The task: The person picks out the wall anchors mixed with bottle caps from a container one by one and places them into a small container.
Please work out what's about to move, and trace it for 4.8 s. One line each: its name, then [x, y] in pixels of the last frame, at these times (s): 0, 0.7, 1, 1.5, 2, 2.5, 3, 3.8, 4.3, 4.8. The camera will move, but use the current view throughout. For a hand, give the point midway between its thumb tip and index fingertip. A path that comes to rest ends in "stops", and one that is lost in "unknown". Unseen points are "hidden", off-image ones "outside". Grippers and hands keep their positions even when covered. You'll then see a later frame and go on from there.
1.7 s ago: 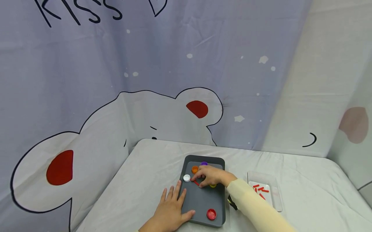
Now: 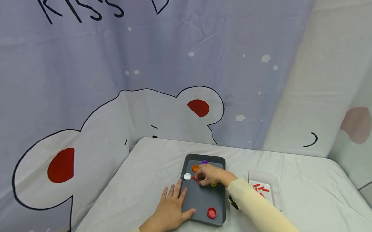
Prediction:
red wall anchor: [198, 181] [210, 172] [219, 175] [234, 180] [246, 182] [260, 184] [267, 185] [269, 194] stops
right hand: [196, 180] [208, 172] [217, 175] [231, 179] [243, 182] [257, 185] [264, 185] [264, 181] [241, 175] [222, 174]

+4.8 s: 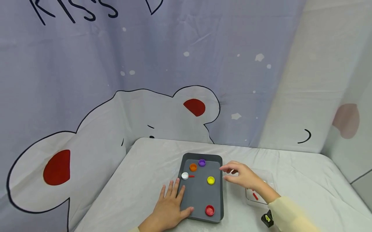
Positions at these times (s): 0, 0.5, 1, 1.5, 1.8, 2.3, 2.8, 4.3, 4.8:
right hand: [219, 172] [204, 173] [196, 174] [195, 176] [193, 176] stops

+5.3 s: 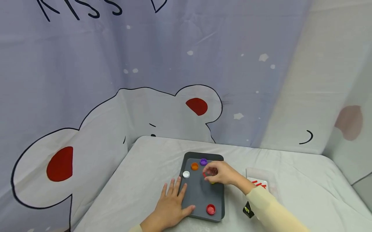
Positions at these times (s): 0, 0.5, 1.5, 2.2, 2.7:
red wall anchor: [204, 175] [217, 174] [257, 173] [270, 185] [273, 189]
right hand: [203, 176] [215, 176] [253, 174] [268, 185] [270, 189]

